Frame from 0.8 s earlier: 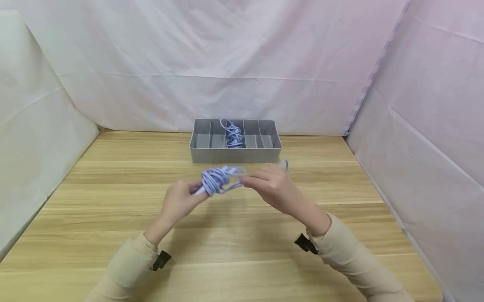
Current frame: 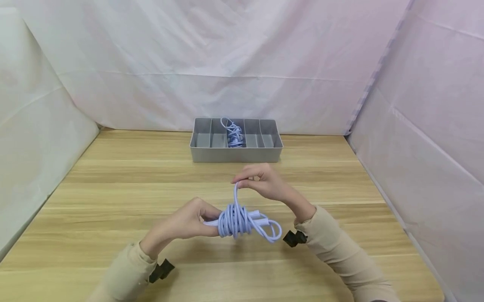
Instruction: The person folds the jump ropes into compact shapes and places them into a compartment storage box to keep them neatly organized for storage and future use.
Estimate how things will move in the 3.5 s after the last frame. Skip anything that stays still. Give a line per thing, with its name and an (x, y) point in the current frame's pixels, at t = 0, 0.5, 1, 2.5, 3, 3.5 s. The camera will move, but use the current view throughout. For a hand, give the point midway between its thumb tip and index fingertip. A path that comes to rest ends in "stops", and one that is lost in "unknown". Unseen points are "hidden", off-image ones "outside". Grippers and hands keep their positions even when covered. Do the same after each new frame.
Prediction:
light blue jump rope: (236, 222) (224, 186) (204, 169) (225, 198) (228, 221) (232, 218)
left hand: (225, 232) (217, 201) (202, 185) (213, 208) (211, 232) (216, 236)
right hand: (235, 186) (233, 187) (234, 193) (240, 188) (246, 182) (246, 166)

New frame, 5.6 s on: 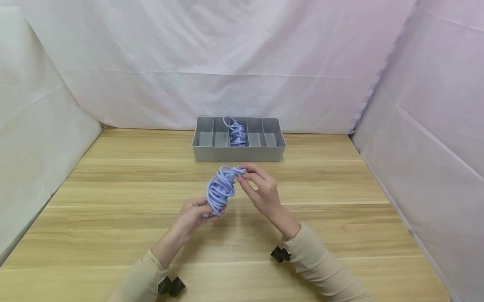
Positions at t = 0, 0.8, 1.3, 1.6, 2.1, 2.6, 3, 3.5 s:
light blue jump rope: (221, 190) (223, 192) (227, 193) (222, 193) (226, 195) (223, 190) (222, 185) (218, 179)
left hand: (221, 206) (227, 206) (230, 206) (226, 207) (228, 210) (220, 206) (218, 200) (215, 192)
right hand: (240, 179) (240, 172) (241, 171) (239, 179) (240, 177) (242, 174) (239, 181) (219, 194)

